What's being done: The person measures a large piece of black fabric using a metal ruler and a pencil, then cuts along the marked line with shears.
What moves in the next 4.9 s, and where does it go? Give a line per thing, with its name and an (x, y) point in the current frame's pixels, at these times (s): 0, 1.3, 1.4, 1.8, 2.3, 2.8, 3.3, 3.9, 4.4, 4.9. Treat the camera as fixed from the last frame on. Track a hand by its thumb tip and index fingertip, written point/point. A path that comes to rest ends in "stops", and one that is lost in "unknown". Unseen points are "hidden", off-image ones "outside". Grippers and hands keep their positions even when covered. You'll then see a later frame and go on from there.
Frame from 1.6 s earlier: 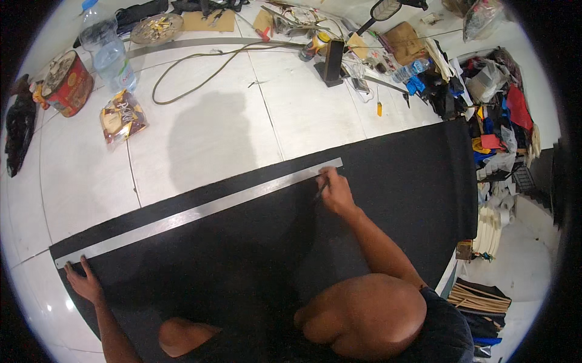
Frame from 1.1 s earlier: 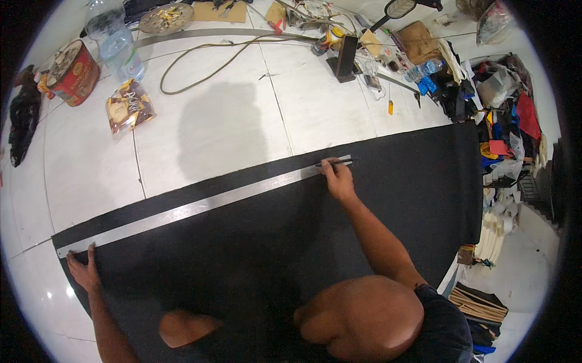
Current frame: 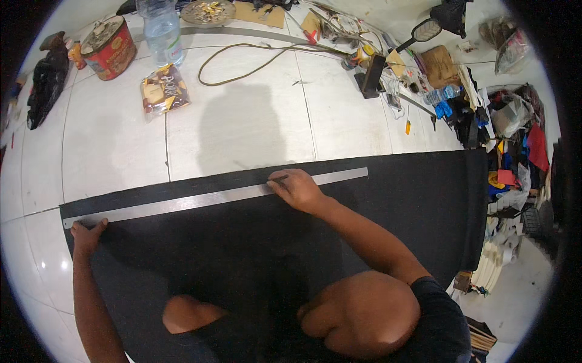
long metal ruler: (214, 198) (135, 216) (130, 216) (126, 215) (119, 220) (175, 211) (178, 209) (217, 196) (218, 194) (214, 196)
black pencil: (279, 178) (77, 220) (70, 221) (70, 218) (69, 222) (123, 218) (199, 203) (268, 188) (359, 166) (294, 178)
right hand: (274, 185)/(274, 180) (86, 220)/(85, 215) (77, 221)/(75, 216) (74, 220)/(73, 217) (75, 221)/(74, 219) (131, 216)/(131, 210) (192, 202)/(189, 198) (263, 187)/(263, 181) (345, 168)/(344, 170) (285, 183)/(284, 178)

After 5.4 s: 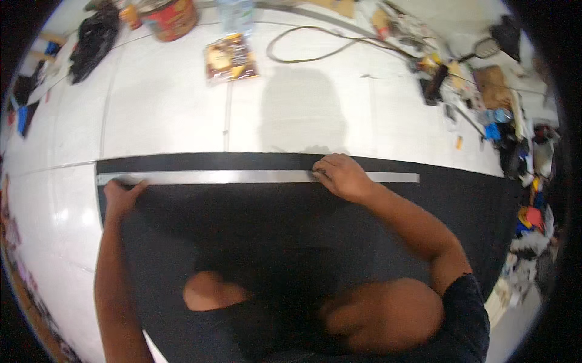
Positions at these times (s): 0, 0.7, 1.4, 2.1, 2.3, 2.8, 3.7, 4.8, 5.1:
long metal ruler: (259, 176) (150, 176) (226, 175) (293, 229) (301, 254) (312, 264) (260, 145) (381, 65) (381, 65)
black pencil: (321, 173) (101, 178) (313, 177) (358, 229) (359, 246) (352, 240) (349, 147) (321, 50) (321, 50)
left hand: (145, 185)/(115, 181) (152, 187)/(116, 182) (148, 186)/(113, 183) (172, 214)/(152, 202) (177, 240)/(162, 230) (168, 250)/(157, 243) (182, 276)/(167, 277) (160, 279)/(148, 269) (196, 298)/(193, 284)
right hand: (319, 175)/(319, 169) (116, 179)/(114, 174) (321, 179)/(309, 174) (360, 220)/(366, 208) (362, 236)/(368, 225) (353, 235)/(362, 223) (333, 152)/(349, 141) (364, 283)/(361, 276) outside/(379, 360)

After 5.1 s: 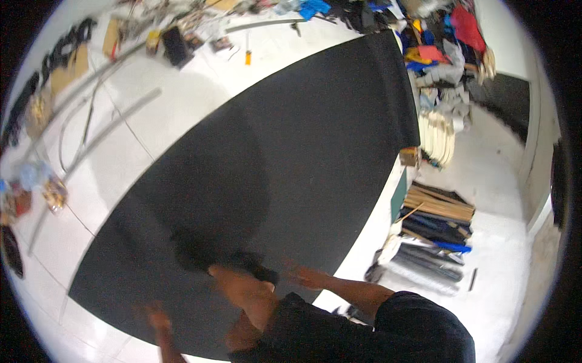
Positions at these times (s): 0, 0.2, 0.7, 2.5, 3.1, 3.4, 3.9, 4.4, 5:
left hand: (161, 308)/(155, 302) (203, 320)/(196, 312) (185, 356)/(168, 340) (389, 301)/(387, 295) (382, 280)/(379, 279) (409, 258)/(404, 256) (404, 254)/(400, 253) (412, 241)/(408, 240) (430, 225)/(426, 225)
right hand: (294, 281)/(288, 273) (303, 303)/(302, 297) (321, 352)/(307, 332) (335, 357)/(328, 359) (372, 330)/(370, 331) (385, 302)/(381, 303) (390, 295)/(387, 297) (406, 270)/(405, 269) (416, 241)/(414, 242)

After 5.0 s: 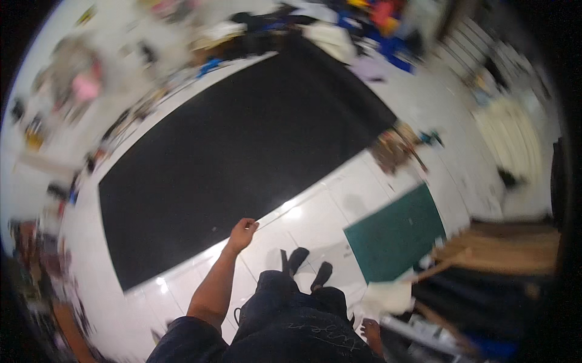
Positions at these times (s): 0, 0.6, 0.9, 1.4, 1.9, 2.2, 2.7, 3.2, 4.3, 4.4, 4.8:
left hand: (257, 224)/(252, 223) (268, 356)/(270, 359) (243, 343)/(241, 344) (188, 299)/(190, 301) (209, 297)/(211, 299) (226, 317)/(229, 320) (224, 337)/(233, 340) (176, 339)/(181, 340) (104, 330)/(107, 331) (93, 318)/(95, 319) (78, 276)/(80, 277)
right hand: (364, 320)/(364, 320) (359, 192)/(359, 193) (260, 259)/(264, 251) (291, 293)/(303, 287) (324, 261)/(332, 259) (325, 225)/(334, 222) (242, 238)/(251, 234) (227, 249)/(233, 248) (112, 270)/(116, 268) (112, 269)/(116, 267) (88, 260)/(92, 261)

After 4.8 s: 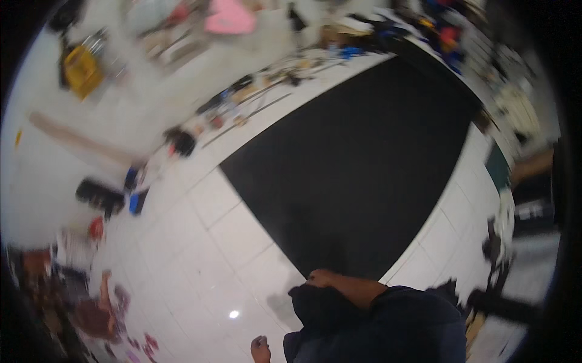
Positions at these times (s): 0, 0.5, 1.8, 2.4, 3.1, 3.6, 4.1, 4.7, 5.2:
large black fabric: (355, 163) (355, 163) (334, 202) (320, 216) (314, 214) (313, 211) (342, 203) stops
left hand: (264, 338)/(263, 338) (216, 292)/(214, 291) (210, 277)/(206, 270) (198, 278)/(195, 274) (199, 286)/(195, 283) (197, 288)/(193, 284) (196, 283)/(194, 279) (203, 244)/(205, 239) (242, 332)/(245, 324)
right hand: (306, 283)/(310, 280) (276, 271)/(278, 268) (270, 268)/(271, 268) (241, 292)/(243, 291) (242, 291)/(246, 290) (247, 283)/(253, 280) (229, 309)/(235, 309) (198, 342)/(196, 341) outside

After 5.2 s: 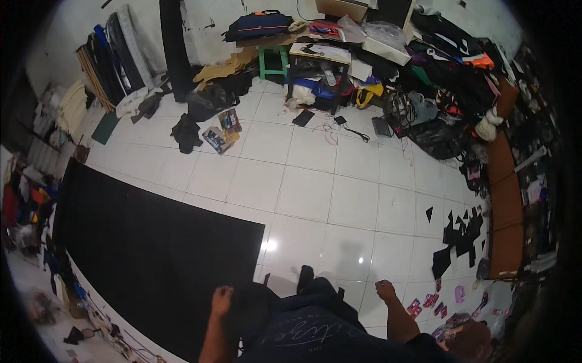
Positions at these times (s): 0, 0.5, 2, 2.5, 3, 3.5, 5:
black shears: (357, 134) (357, 134) (355, 133) (372, 134) (372, 153) (316, 123) (284, 126)
left hand: (231, 290)/(230, 290) (249, 289)/(245, 295) (409, 147)/(404, 146) (387, 159)/(384, 162) (299, 285)/(300, 292) (300, 245)/(303, 251) (277, 254)/(282, 257)
right hand: (375, 284)/(377, 285) (375, 255)/(375, 257) (363, 146)/(363, 144) (381, 150)/(387, 150) (378, 165)/(382, 163) (332, 136)/(336, 134) (298, 136)/(305, 134)

